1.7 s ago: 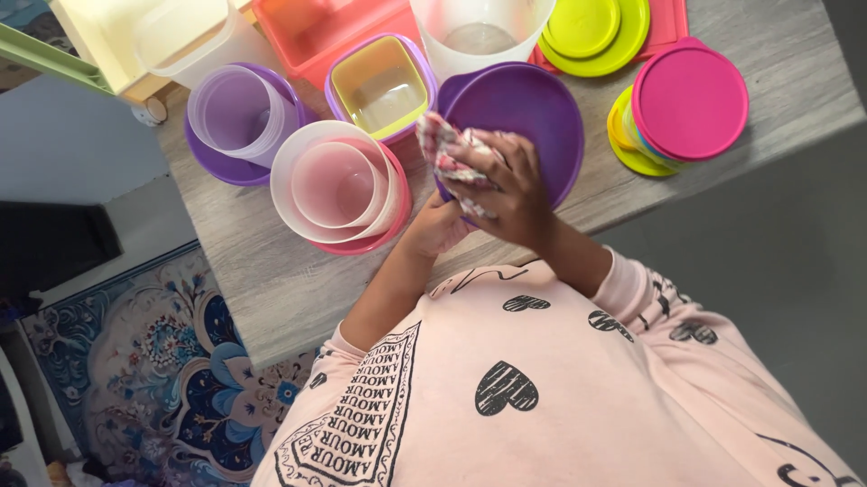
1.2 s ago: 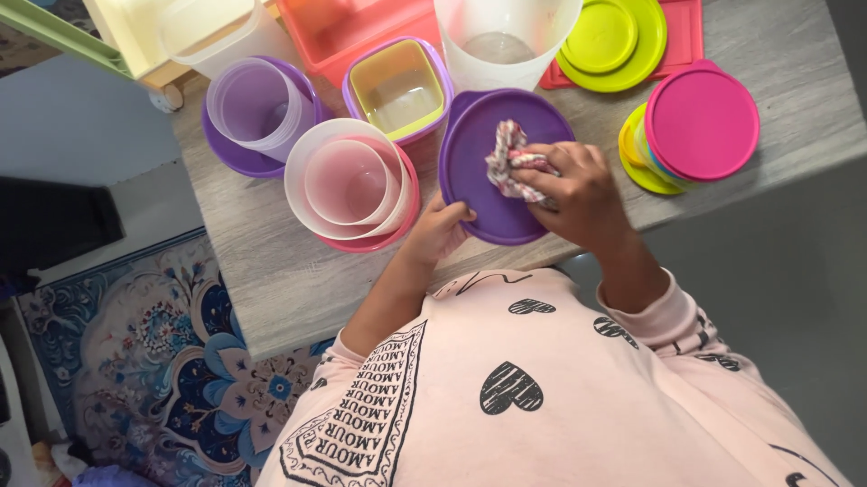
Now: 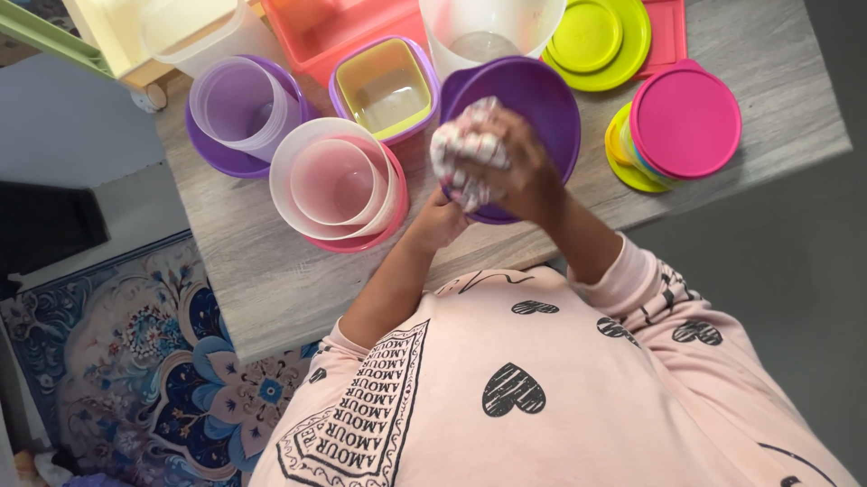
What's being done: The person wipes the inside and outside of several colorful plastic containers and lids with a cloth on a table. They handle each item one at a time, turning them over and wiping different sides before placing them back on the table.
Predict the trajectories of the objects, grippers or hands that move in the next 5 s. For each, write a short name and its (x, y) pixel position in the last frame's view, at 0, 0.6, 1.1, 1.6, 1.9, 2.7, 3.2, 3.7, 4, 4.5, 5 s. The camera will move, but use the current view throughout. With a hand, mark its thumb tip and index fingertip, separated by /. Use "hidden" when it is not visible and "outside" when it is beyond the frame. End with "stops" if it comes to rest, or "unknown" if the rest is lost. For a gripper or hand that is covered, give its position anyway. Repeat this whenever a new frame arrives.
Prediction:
round purple lid: (509, 139) (498, 151) (510, 149) (483, 132) (482, 139) (505, 144) (523, 168) (505, 130) (524, 131) (524, 143) (524, 139)
checkered cloth: (469, 150) (470, 135) (469, 142) (487, 182) (495, 152) (573, 159) (607, 109) (516, 136) (487, 160) (488, 165) (490, 153)
left hand: (473, 207)/(481, 169) (468, 211)/(477, 182) (486, 218)/(491, 181) (474, 199)/(473, 166) (471, 203)/(461, 163) (489, 167)/(461, 121) (431, 150)/(451, 138) (422, 157)/(454, 134) (438, 161)/(483, 145) (455, 178)/(480, 160) (464, 182)/(477, 165)
right hand: (465, 176)/(452, 160) (461, 169)/(446, 158) (459, 173)/(452, 152) (502, 211)/(482, 190) (505, 182)/(491, 167) (559, 198)/(558, 150) (597, 132)/(586, 99) (510, 175)/(516, 119) (482, 216)/(471, 188) (493, 201)/(484, 194) (489, 182)/(476, 179)

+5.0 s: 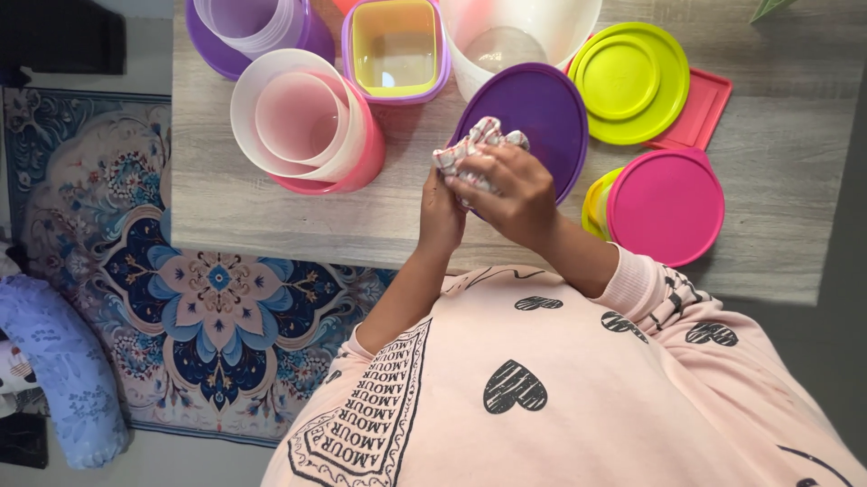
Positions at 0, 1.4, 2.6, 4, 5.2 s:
round purple lid: (520, 142) (483, 142) (456, 145) (674, 184) (649, 195)
checkered cloth: (475, 154) (461, 165) (430, 207) (447, 180) (447, 180)
small lime green lid: (620, 78) (620, 78) (620, 78) (620, 78) (714, 51)
left hand: (445, 167)/(465, 153) (388, 127)/(419, 114) (385, 126)/(414, 120) (600, 210)/(633, 223) (612, 106)/(603, 52)
right hand: (465, 184)/(452, 178) (436, 208)/(408, 182) (416, 231)/(404, 221) (711, 219)/(728, 205) (657, 75)/(696, 33)

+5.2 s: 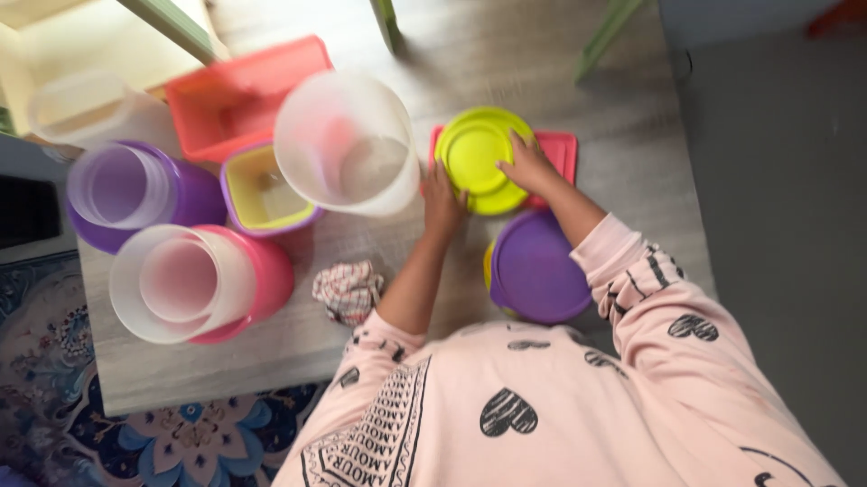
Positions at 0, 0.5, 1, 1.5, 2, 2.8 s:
checkered cloth: (348, 291) (348, 291) (348, 291) (348, 291) (335, 313) (283, 297)
small lime green lid: (478, 156) (476, 163) (437, 233) (295, 274) (257, 305) (298, 269)
left hand: (469, 188)/(439, 149) (452, 189)/(421, 159) (350, 253)/(402, 235) (184, 336)/(225, 298) (138, 365)/(183, 334) (178, 340)/(197, 292)
right hand: (488, 158)/(506, 116) (494, 156)/(495, 139) (462, 229)/(458, 208) (341, 310)/(337, 269) (323, 342)/(307, 310) (241, 367)/(203, 358)

